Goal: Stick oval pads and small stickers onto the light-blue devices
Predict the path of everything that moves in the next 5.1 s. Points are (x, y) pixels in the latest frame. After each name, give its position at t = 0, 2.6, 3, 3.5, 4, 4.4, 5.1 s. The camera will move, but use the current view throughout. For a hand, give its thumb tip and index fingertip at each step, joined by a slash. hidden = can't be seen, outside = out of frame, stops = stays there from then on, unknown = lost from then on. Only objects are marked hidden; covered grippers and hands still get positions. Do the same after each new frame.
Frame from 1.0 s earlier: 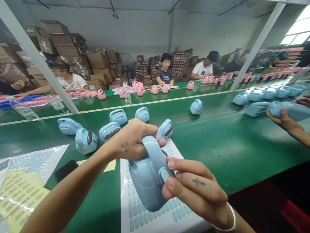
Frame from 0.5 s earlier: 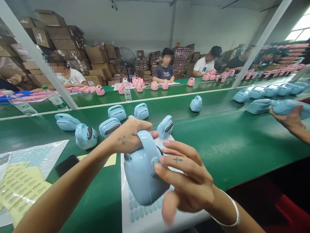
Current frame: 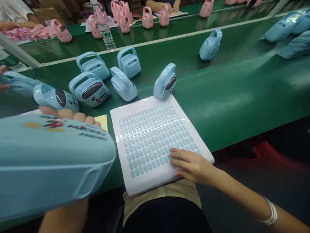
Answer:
light-blue Mickey device with handle: (56, 162) (48, 211) (140, 19) (153, 56) (158, 51) stops
light-blue Mickey device with handle: (165, 82) (165, 82) (165, 82) (165, 82) (165, 82) (167, 79) (159, 107)
right hand: (175, 170)/(172, 164) (123, 194)/(95, 168) (173, 27)/(158, 6) (155, 54)/(157, 50) (191, 90)/(196, 77) (178, 169)/(178, 159) (183, 135)/(190, 130)

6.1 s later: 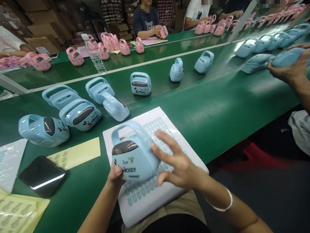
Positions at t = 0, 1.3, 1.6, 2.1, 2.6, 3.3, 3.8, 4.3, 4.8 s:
light-blue Mickey device with handle: (135, 154) (135, 156) (129, 156) (132, 153) (136, 168) (148, 74) (142, 79) stops
light-blue Mickey device with handle: (116, 107) (116, 107) (116, 107) (116, 107) (116, 107) (116, 107) (116, 107) (117, 103) (112, 116)
left hand: (122, 163)/(133, 144) (107, 172)/(132, 143) (115, 174)/(116, 139) (118, 169)/(118, 138) (108, 166)/(132, 140) (99, 137)/(102, 139) (105, 138)/(104, 134) (119, 108)/(117, 101) (101, 116)/(99, 95)
right hand: (155, 182)/(152, 145) (164, 149)/(162, 138) (144, 163)/(141, 170) (143, 157)/(140, 163) (144, 170)/(125, 132) (143, 63)/(146, 64) (145, 92)/(142, 82) (183, 182)/(178, 173) (175, 168)/(178, 171)

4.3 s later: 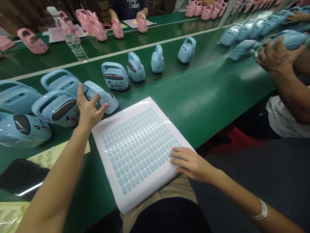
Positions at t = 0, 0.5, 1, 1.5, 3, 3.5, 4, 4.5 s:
light-blue Mickey device with handle: (103, 97) (93, 110) (125, 161) (124, 156) hidden hidden (106, 181) (4, 17)
left hand: (105, 101)/(102, 94) (82, 110)/(78, 87) (125, 152)/(129, 121) (125, 147)/(124, 119) unknown
right hand: (175, 169)/(171, 162) (168, 157)/(170, 160) (136, 164)/(136, 169) (138, 161)/(132, 164) (108, 200)/(100, 211) (109, 203)/(98, 203) (94, 148)/(88, 144) outside/(17, 19)

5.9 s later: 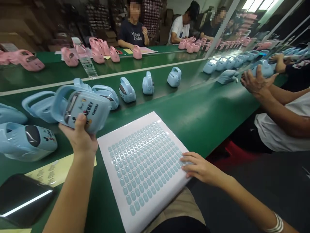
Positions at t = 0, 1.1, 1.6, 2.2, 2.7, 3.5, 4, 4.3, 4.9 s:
light-blue Mickey device with handle: (82, 110) hidden (137, 167) (111, 175) (140, 168) (145, 171) (152, 182) (152, 183) (147, 179)
right hand: (185, 172)/(182, 171) (167, 179)/(172, 174) (169, 176)/(155, 136) (191, 167)/(188, 163) (192, 168)/(189, 167) (189, 168)/(188, 171) (170, 185)/(172, 182) (168, 183)/(167, 183) (168, 201)/(156, 179)

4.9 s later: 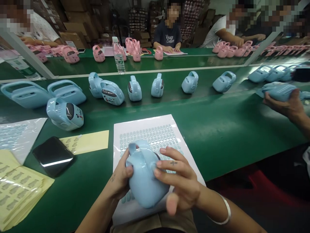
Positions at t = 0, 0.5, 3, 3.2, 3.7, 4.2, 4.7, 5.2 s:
light-blue Mickey device with handle: (146, 173) (140, 122) (139, 80) stops
light-blue Mickey device with handle: (65, 114) (65, 114) hidden (138, 169) (125, 174) (108, 145) (121, 150) (137, 172)
right hand: (161, 199)/(154, 174) (131, 87)/(134, 88) (164, 165)/(167, 164) (166, 165)/(167, 161) (165, 150)/(140, 153) (162, 203)/(157, 179) (131, 201)/(128, 199) (155, 174)/(151, 173)

